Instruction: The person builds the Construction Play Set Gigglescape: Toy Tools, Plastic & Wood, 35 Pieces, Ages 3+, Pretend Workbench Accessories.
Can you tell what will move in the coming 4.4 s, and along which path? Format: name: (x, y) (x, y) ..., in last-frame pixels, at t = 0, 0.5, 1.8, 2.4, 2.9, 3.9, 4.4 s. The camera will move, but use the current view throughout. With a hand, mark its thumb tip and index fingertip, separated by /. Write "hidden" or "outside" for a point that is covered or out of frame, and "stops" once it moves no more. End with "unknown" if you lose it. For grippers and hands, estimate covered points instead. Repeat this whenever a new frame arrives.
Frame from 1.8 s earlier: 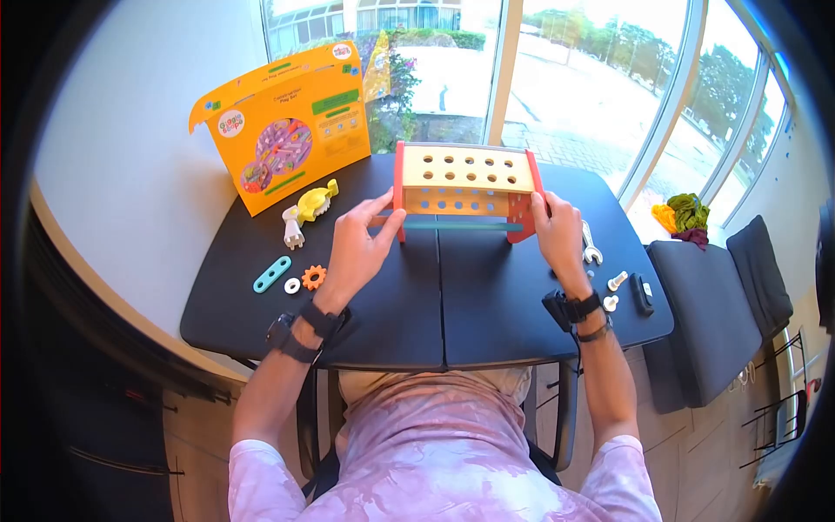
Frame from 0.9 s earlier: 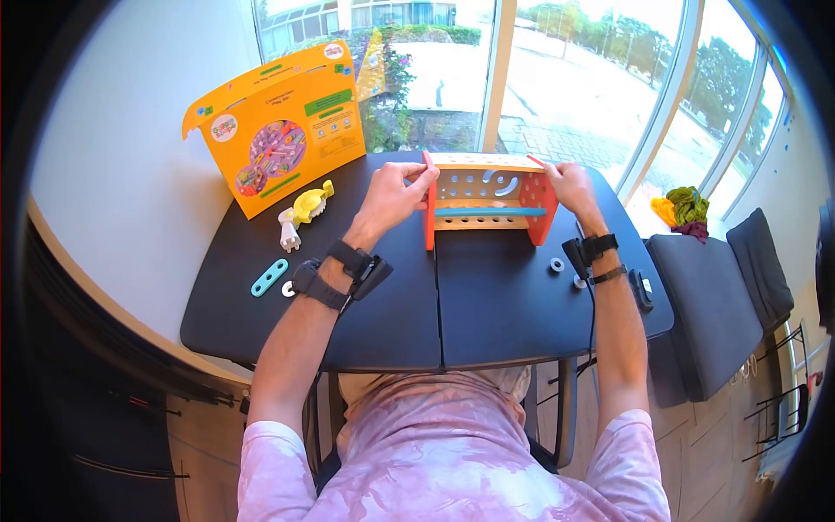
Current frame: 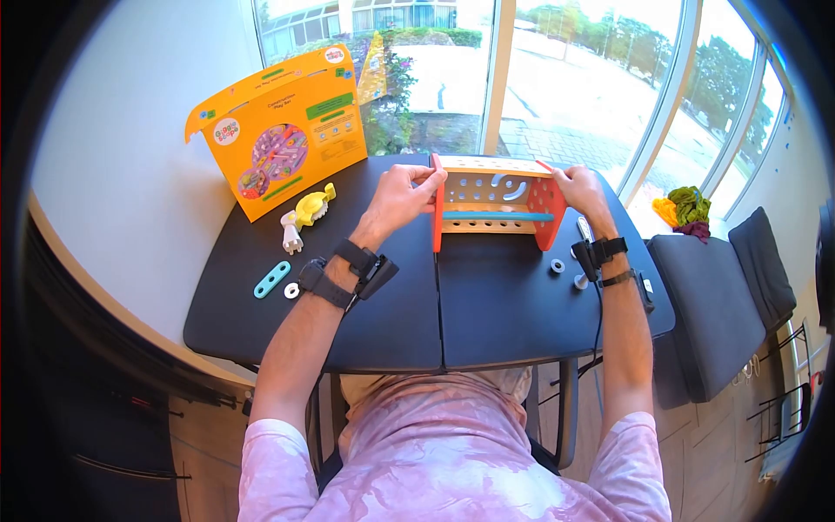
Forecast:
pale toy wrench: (583, 230) (583, 230) (583, 230) (583, 230) (585, 238) (618, 206) (625, 204)
left hand: (444, 172)/(440, 177) (388, 191)/(388, 196) (348, 267)/(350, 266) (342, 271)/(343, 271) (342, 298)/(360, 285) (354, 308)/(368, 299) (354, 310)/(369, 300)
right hand: (551, 167)/(560, 189) (555, 169)/(566, 188) (601, 198)/(604, 201) (606, 235)/(608, 234) (582, 240)/(591, 232) (612, 202)/(621, 174) (630, 204)/(637, 196)

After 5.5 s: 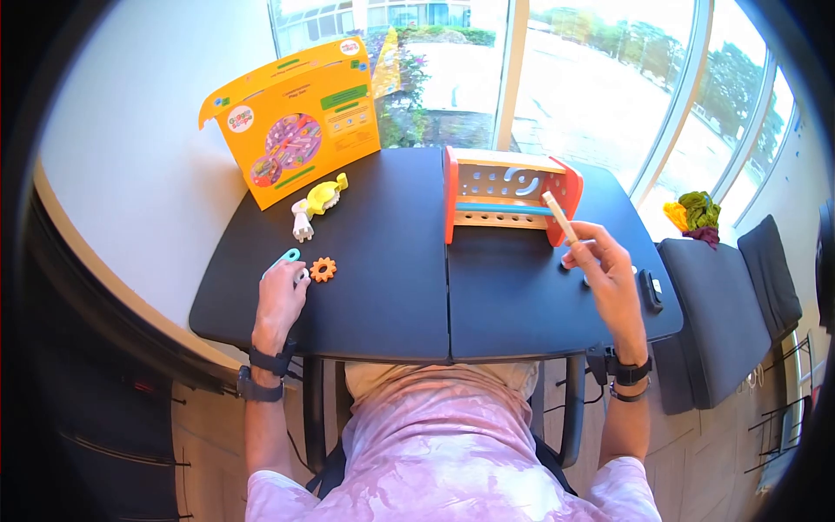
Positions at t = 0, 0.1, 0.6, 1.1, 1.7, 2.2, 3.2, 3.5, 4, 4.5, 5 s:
pale toy wrench: (562, 221) (552, 227) (474, 267) (460, 273) (471, 284) (495, 242) (506, 261) (501, 263) (504, 238) (496, 200) (480, 187)
white toy nut: (303, 275) (316, 272) (440, 246) (447, 251) (463, 247) (494, 230) (506, 233) (501, 233) (501, 207) (478, 180) (465, 182)
white toy bolt: (620, 299) (620, 299) (620, 299) (620, 299) (620, 299) (620, 299) hidden hidden (390, 163) (404, 188) (429, 191)
left hand: (305, 276)/(303, 264) (317, 272)/(314, 256) (434, 255)/(436, 229) (440, 270)/(443, 241) (456, 271)/(449, 231) (530, 292)/(534, 276) (609, 315)/(612, 314) (640, 319)/(647, 311) (393, 170)/(398, 156) (396, 185)/(398, 179) (423, 190)/(423, 186)
right hand: (573, 245)/(568, 224) (564, 252)/(558, 233) (485, 293)/(484, 272) (475, 304)/(468, 282) (491, 293)/(471, 278) (506, 278)/(498, 267) (510, 272)/(507, 262) (506, 271)/(501, 264) (514, 246)/(503, 243) (514, 200)/(500, 202) (490, 172)/(482, 182)

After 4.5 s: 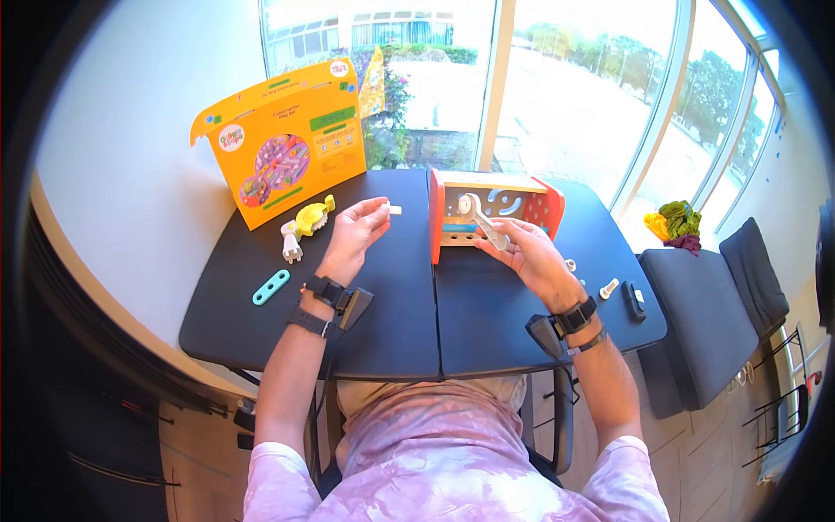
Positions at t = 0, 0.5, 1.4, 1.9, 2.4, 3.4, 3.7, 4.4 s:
pale toy wrench: (483, 222) (468, 209) (459, 209) stops
white toy bolt: (393, 210) (418, 213) (418, 217) (423, 215) (427, 214) hidden hidden hidden
left hand: (386, 208)/(387, 202) (411, 212)/(411, 208) (413, 215)/(411, 212) (418, 213)/(418, 212) (424, 216)/(426, 209) (419, 212)/(422, 213) (419, 212)/(421, 208) (422, 205)/(422, 201)
right hand: (500, 221)/(486, 223) (476, 194)/(469, 204) (455, 196)/(452, 194) (454, 199)/(451, 203) stops

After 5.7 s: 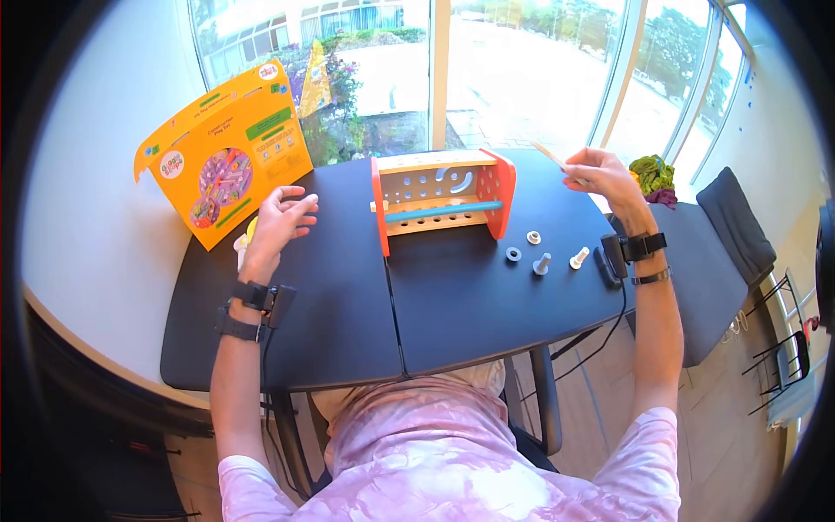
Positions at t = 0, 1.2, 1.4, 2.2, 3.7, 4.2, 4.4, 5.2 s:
wooden toy workbench with red sides: (441, 197) (441, 197) (441, 197) (441, 197) (398, 210) (391, 217) stops
pale toy wrench: (553, 158) (556, 219) (556, 219) (557, 220) (482, 174) (482, 177) (509, 167) (417, 283)
white toy nut: (386, 205) (386, 205) (386, 205) (386, 205) (344, 220) (338, 227) stops
left hand: (314, 197)/(305, 194) (303, 204)/(298, 202) (307, 204)/(302, 201) (313, 203)/(307, 199) (313, 220)/(327, 211) (310, 233)/(320, 219) (313, 244)/(313, 227) (417, 290)/(425, 279)
right hand: (565, 167)/(564, 166) (554, 207)/(560, 205) (550, 204)/(555, 202) (553, 216)/(560, 212) (488, 179)/(476, 187) (489, 181)/(475, 188) (509, 179)/(493, 181) (431, 298)/(422, 295)

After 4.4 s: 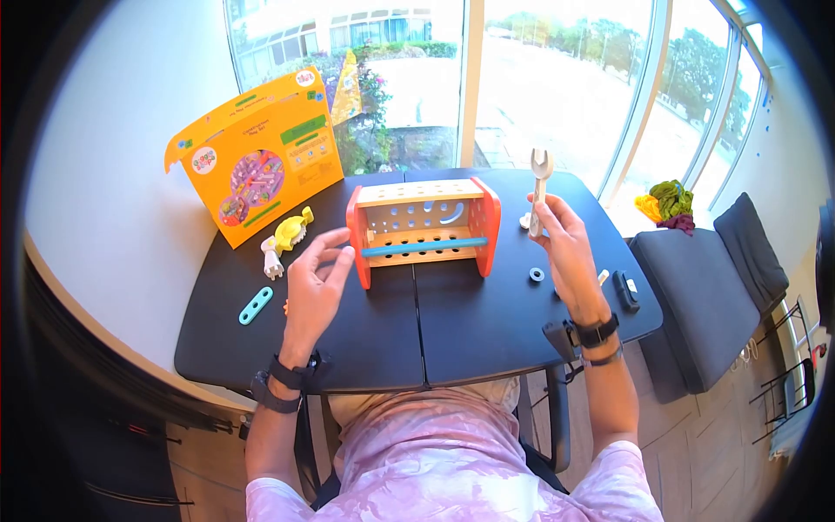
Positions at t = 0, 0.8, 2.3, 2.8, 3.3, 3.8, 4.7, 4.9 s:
pale toy wrench: (539, 191) (448, 296) (417, 294) (434, 298) (457, 325) (426, 289) (445, 236) (445, 231)
grey toy nut: (536, 275) (536, 275) (471, 280) (455, 293) (460, 287) (430, 256) (442, 217) (441, 210)
grey toy bolt: (561, 286) (561, 286) (561, 286) (561, 286) (561, 286) (561, 286) (546, 236) (507, 161)
left hand: (348, 252)/(347, 235) (447, 303)/(454, 293) (415, 309)/(410, 286) (425, 317)/(425, 294) (450, 328)/(467, 321) (415, 286)/(438, 285) (433, 233)/(451, 234) (433, 227)/(451, 228)
right hand: (538, 203)/(523, 204) (460, 311)/(450, 308) (486, 279)/(467, 259) (470, 290)/(455, 280) (465, 270)/(482, 291) (562, 274)/(554, 269) (542, 245)/(541, 230) (510, 171)/(508, 155)

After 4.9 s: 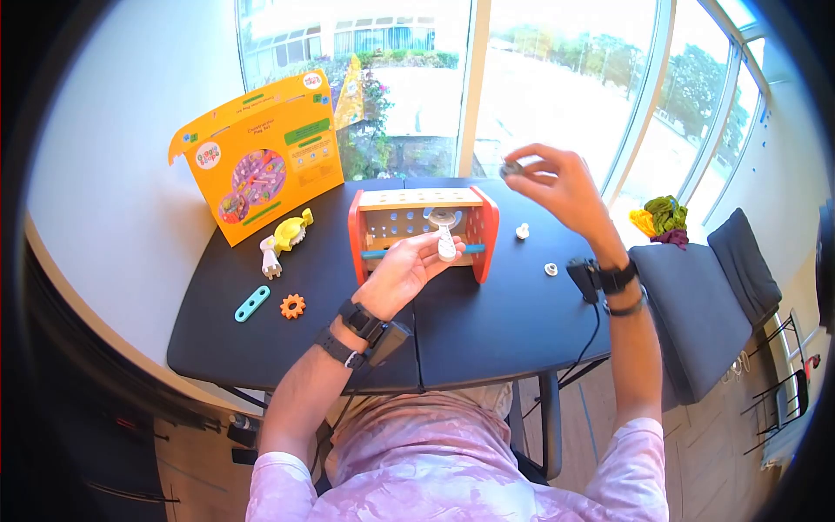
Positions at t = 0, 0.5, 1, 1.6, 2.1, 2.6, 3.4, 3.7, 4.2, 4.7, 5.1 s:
pale toy wrench: (445, 236) (449, 227) (448, 222) stops
grey toy bolt: (510, 170) (443, 168) (438, 181) stops
left hand: (434, 232)/(451, 234) (440, 218)/(454, 221) (438, 213)/(451, 212) (435, 210)/(446, 207) stops
right hand: (511, 180)/(511, 164) (444, 160)/(443, 156) (437, 175)/(438, 172) (434, 179)/(440, 175) (429, 173)/(442, 172) (426, 174)/(445, 177) (426, 175)/(446, 179) (425, 176)/(443, 177) (422, 180)/(444, 182) stops

